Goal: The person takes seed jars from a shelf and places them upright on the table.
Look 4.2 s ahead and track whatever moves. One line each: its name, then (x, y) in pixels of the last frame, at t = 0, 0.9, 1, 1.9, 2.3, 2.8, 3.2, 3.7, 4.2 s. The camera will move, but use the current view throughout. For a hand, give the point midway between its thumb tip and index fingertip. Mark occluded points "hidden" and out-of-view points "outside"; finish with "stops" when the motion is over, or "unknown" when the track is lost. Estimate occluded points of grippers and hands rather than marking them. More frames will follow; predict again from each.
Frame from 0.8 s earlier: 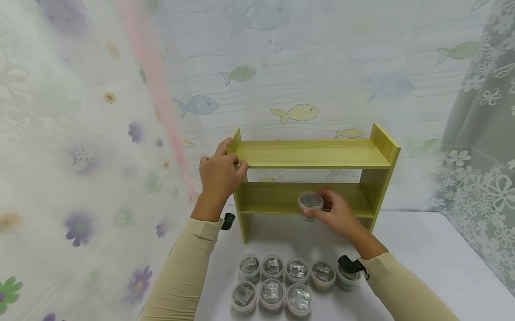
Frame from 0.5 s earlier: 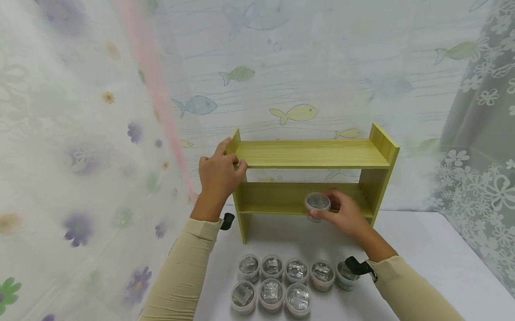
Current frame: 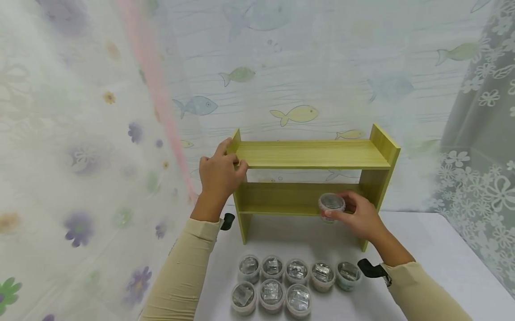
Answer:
clear plastic seed jar: (331, 206) (354, 225) (355, 229) (348, 262) (348, 287) (343, 306) (332, 307) stops
right hand: (328, 204) (350, 222) (350, 226) (344, 262) (345, 286) (341, 304) (331, 306) stops

